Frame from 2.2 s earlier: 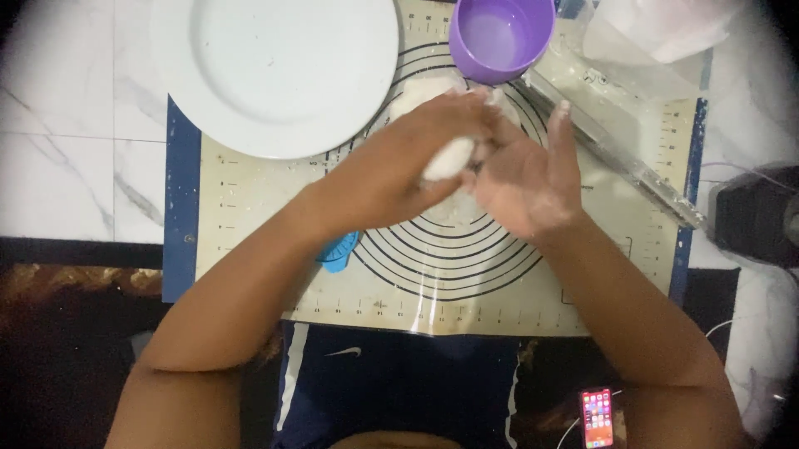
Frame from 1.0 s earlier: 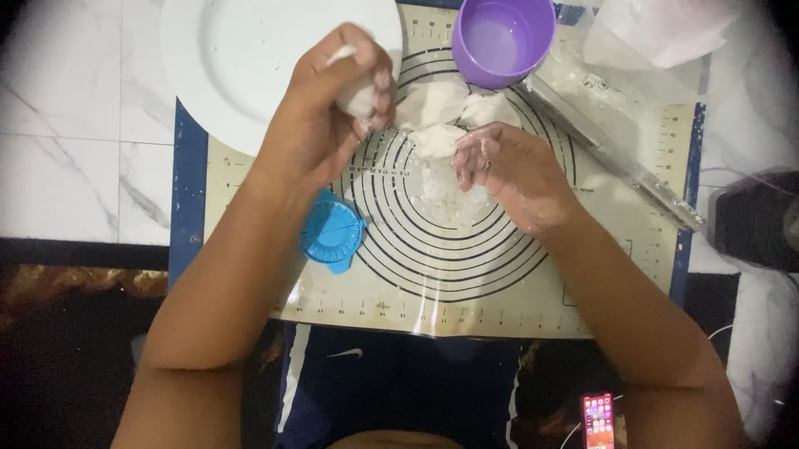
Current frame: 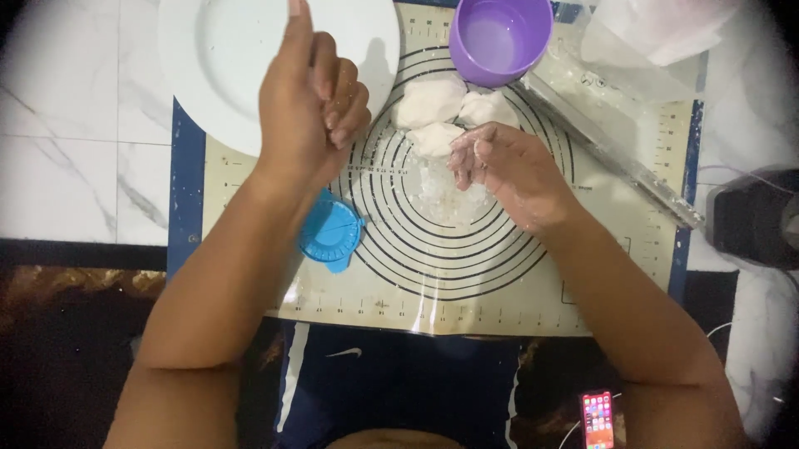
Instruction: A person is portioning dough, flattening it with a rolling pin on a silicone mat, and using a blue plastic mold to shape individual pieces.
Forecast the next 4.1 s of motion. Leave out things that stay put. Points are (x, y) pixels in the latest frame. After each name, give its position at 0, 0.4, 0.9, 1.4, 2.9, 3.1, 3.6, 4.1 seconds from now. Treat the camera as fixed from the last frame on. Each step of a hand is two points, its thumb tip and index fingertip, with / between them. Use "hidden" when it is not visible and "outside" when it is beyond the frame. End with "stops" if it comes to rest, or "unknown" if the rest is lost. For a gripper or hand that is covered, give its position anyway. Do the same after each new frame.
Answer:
white dough piece: (368, 65) (360, 71) (306, 81) (449, 137) (482, 173) (510, 155) (521, 165) (509, 159)
left hand: (289, 1)/(313, 91) outside/(369, 39) (258, 7)/(302, 102) (463, 145)/(469, 115) (464, 176)/(469, 159) (452, 135)/(466, 120) (436, 129)/(451, 97) (437, 122)/(446, 80)
right hand: (485, 149)/(462, 150) (484, 152)/(461, 155) (484, 151)/(462, 152) (481, 167)/(448, 149) (493, 177)/(491, 157) (526, 147)/(500, 139) (543, 120)/(527, 165) (526, 123)/(524, 176)

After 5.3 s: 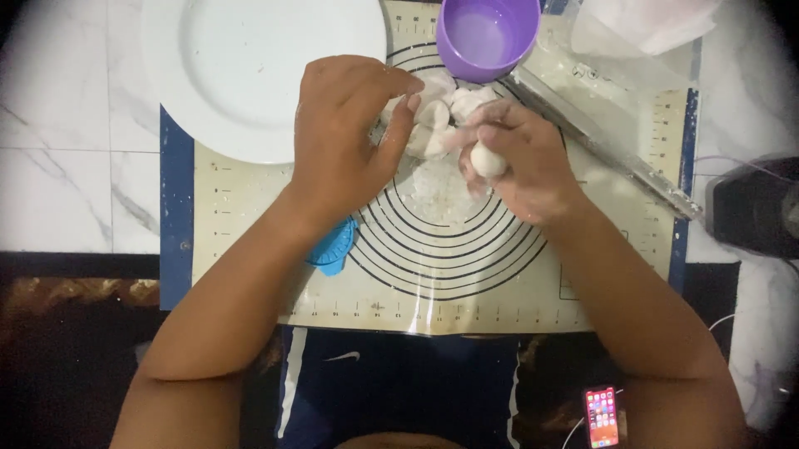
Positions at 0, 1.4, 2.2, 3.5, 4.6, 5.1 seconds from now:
white dough piece: (488, 158) (491, 169) (518, 154) (510, 145) (482, 158) (499, 148)
right hand: (517, 109)/(505, 148) (495, 134)/(481, 168) (529, 98)/(510, 154) (533, 107)/(505, 159) (519, 131)/(502, 154) (512, 114)/(503, 133)

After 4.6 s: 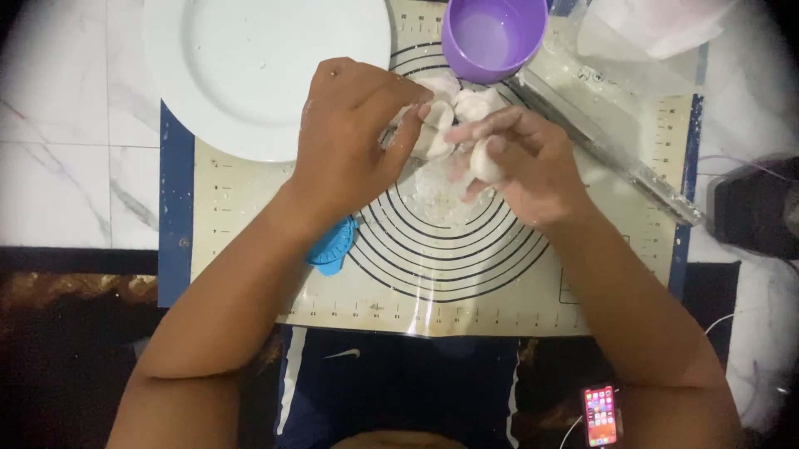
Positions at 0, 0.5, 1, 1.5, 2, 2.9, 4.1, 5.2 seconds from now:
white dough piece: (486, 161) (503, 150) (498, 158) (497, 146) (490, 152) (474, 166) (473, 155) (470, 150)
left hand: (422, 106)/(425, 96) (420, 107)/(426, 97) (421, 106)/(424, 98) (421, 105)/(424, 96) (422, 106)/(425, 97) (419, 107)/(425, 96) (419, 105)/(422, 95) (464, 176)/(454, 133)
right hand: (524, 135)/(506, 157) (516, 117)/(507, 135) (503, 124)/(488, 148) (468, 149)/(472, 124) (467, 172)/(469, 144) (461, 168)/(452, 144) (469, 158)/(457, 136) (474, 161)/(481, 124)

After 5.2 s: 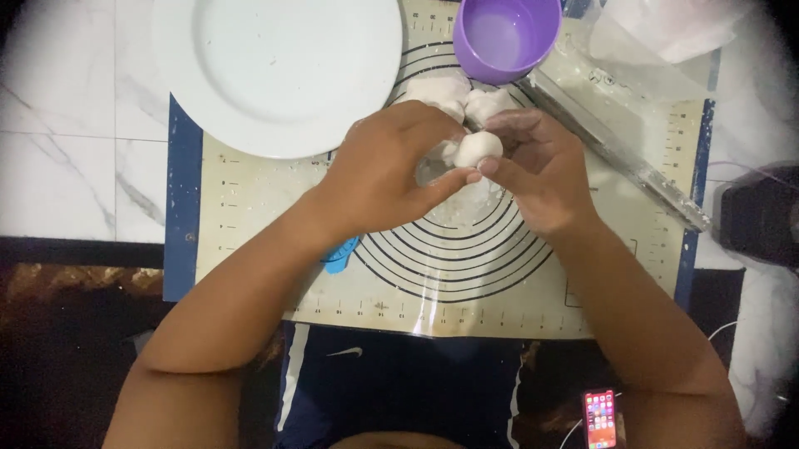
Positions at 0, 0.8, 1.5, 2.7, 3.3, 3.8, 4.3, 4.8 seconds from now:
left hand: (472, 177)/(462, 134) (467, 169)/(484, 128) (463, 169)/(474, 115) (464, 171)/(483, 121) (468, 170)/(477, 127) (468, 160)/(478, 128) (467, 168)/(475, 117) (465, 165)/(480, 114)
right hand: (482, 162)/(490, 125) (476, 165)/(477, 135) (478, 156)/(474, 143) (478, 155)/(478, 144) (481, 152)/(480, 150) (505, 140)/(487, 132) (487, 146)/(483, 141) (484, 147)/(483, 145)

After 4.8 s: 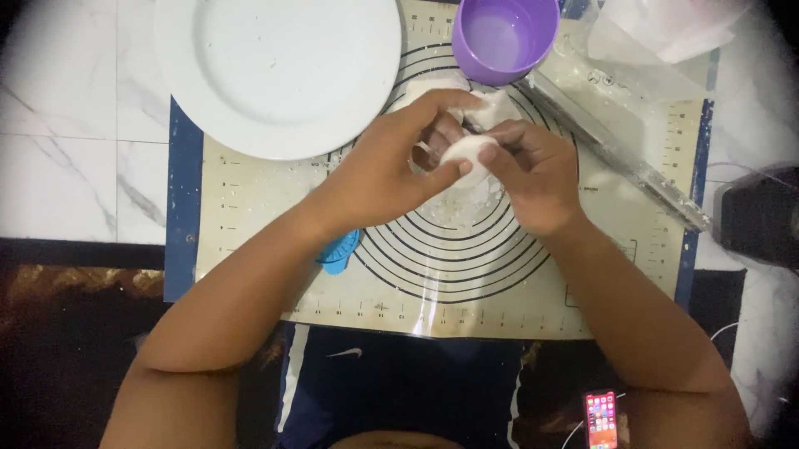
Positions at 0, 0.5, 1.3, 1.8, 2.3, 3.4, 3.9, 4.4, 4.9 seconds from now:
left hand: (465, 166)/(480, 116) (467, 162)/(480, 122) (472, 173)/(475, 137) (469, 172)/(474, 121) (471, 171)/(476, 128) (470, 166)/(476, 129) (470, 171)/(477, 127) (468, 167)/(475, 129) (466, 164)/(467, 122)

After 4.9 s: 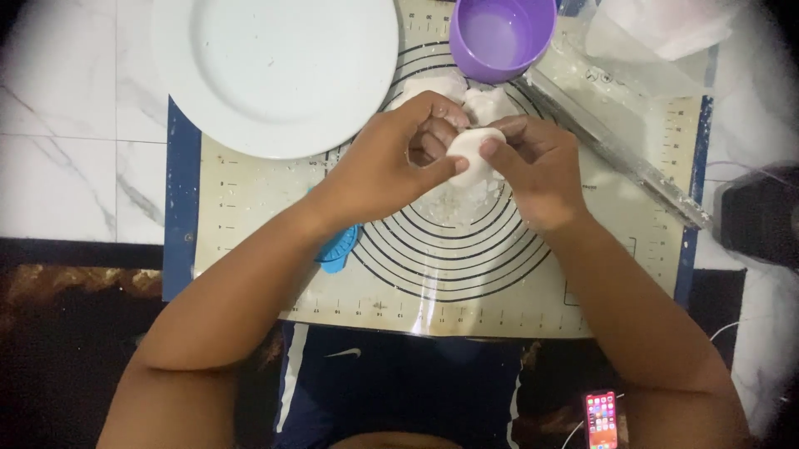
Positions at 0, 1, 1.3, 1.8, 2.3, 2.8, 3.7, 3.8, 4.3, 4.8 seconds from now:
white dough piece: (474, 153) (474, 152) (457, 149) (475, 137) (449, 175) (472, 230) (488, 232) stops
steel rolling pin: (615, 148) (615, 148) (615, 148) (615, 148) (615, 148) (615, 148) (524, 212) (528, 194) (501, 205) (508, 213)
left hand: (464, 162)/(465, 120) (432, 108)/(431, 77) (432, 106)/(431, 79) (463, 159)/(458, 116) (447, 125)/(444, 107) (447, 114)/(445, 103) (469, 182)/(482, 138) (464, 190)/(477, 144) (481, 233)/(498, 143) (478, 243)/(492, 160)
right hand: (485, 145)/(485, 141) (476, 155)/(479, 117) (487, 145)/(467, 122) (499, 135)/(495, 116) (463, 185)/(460, 168) (524, 245)/(507, 238) (579, 250)/(567, 222) (575, 231)/(560, 207) (539, 223)/(528, 198) (514, 246)/(527, 180)

